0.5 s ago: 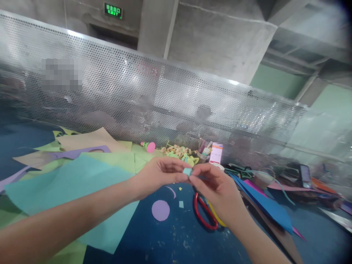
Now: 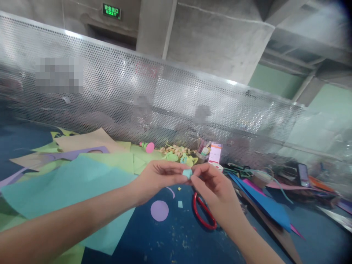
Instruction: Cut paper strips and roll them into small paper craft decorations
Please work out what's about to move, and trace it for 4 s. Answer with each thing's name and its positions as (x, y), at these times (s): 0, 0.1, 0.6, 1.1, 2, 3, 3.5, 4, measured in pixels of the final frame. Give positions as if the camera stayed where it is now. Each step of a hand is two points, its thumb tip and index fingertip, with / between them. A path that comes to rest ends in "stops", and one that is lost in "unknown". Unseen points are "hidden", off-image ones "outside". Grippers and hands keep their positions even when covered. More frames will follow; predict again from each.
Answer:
right hand: (191, 176)/(195, 178) (191, 177)/(196, 178) (194, 177)/(193, 170) (191, 176)/(194, 172) (191, 178)/(189, 176) (190, 177)/(189, 178) stops

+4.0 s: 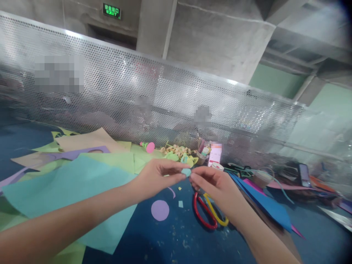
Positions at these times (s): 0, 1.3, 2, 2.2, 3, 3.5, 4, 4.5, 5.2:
left hand: (184, 177)/(189, 168) (182, 176)/(187, 167) (184, 177)/(190, 166) (184, 176)/(190, 167) (186, 174)/(188, 174) (182, 169)/(181, 170) (184, 170)/(181, 171) (185, 172)/(181, 174) (185, 170)/(183, 173)

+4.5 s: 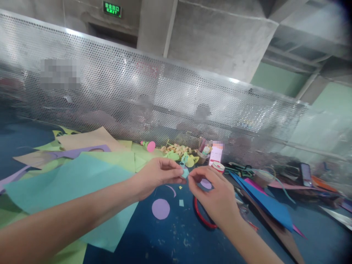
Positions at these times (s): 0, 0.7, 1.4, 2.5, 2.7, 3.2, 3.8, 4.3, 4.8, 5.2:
left hand: (186, 171)/(181, 172) (185, 169)/(184, 171) (186, 171)/(185, 173) (187, 173)/(187, 168) (187, 175)/(187, 169) (189, 183)/(189, 175) (187, 177)/(190, 168) (186, 181)/(192, 173) (187, 176)/(186, 168) (186, 175)/(189, 168)

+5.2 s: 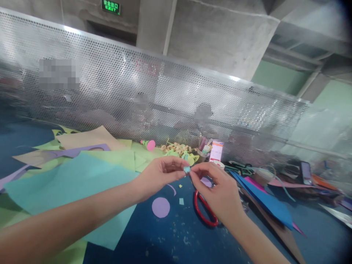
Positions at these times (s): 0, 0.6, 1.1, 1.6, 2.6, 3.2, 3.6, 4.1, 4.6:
small teal folded paper star: (187, 169) (189, 177) (185, 169) (185, 172) (188, 173) (187, 169) (187, 170) (188, 178) (187, 169)
left hand: (186, 174)/(189, 166) (189, 182)/(193, 174) (185, 172)/(184, 167) (185, 176)/(187, 170) (189, 179)/(186, 169) (186, 173)/(188, 166) (185, 174)/(188, 167) (187, 182)/(192, 175) (186, 174)/(188, 166)
right hand: (195, 174)/(192, 173) (196, 179)/(195, 183) (195, 174)/(191, 172) (195, 175)/(192, 174) (196, 177)/(193, 180) (194, 174)/(192, 174) (195, 175)/(193, 175) (195, 180)/(194, 184) (196, 174)/(193, 173)

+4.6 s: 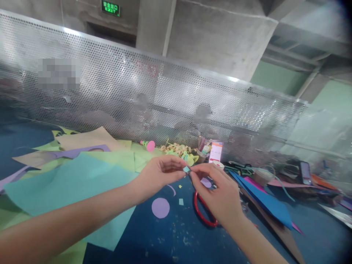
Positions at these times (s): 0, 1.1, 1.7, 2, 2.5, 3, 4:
small teal folded paper star: (186, 169) (187, 173) (188, 173) (186, 170) (187, 172) (189, 179) (186, 170)
left hand: (186, 175)/(188, 166) (188, 176)/(189, 170) (188, 178)/(189, 170) (186, 176)/(188, 169) (184, 176)/(188, 171) (186, 181)/(191, 178) (184, 174)/(185, 169)
right hand: (195, 175)/(192, 174) (194, 178)/(192, 179) (196, 177)/(193, 179) (195, 175)/(191, 175) (195, 176)/(191, 176) (195, 180)/(193, 184) (193, 173)/(186, 167)

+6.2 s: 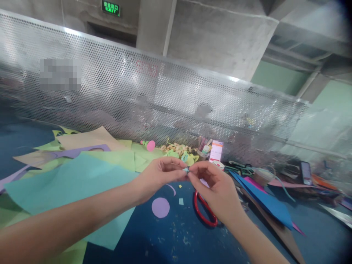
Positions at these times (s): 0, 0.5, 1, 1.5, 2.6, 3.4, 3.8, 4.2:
left hand: (186, 173)/(187, 168) (185, 172)/(184, 167) (188, 176)/(186, 171) (187, 173)/(185, 168) (188, 173)/(187, 168) (186, 171)/(187, 165) (187, 173)/(189, 168) (189, 179)/(190, 174)
right hand: (191, 175)/(191, 172) (192, 177)/(188, 177) (195, 177)/(192, 179) (196, 175)/(194, 174) (197, 174)/(194, 176) (196, 174)/(193, 175) (197, 176)/(194, 178) (194, 180)/(192, 184)

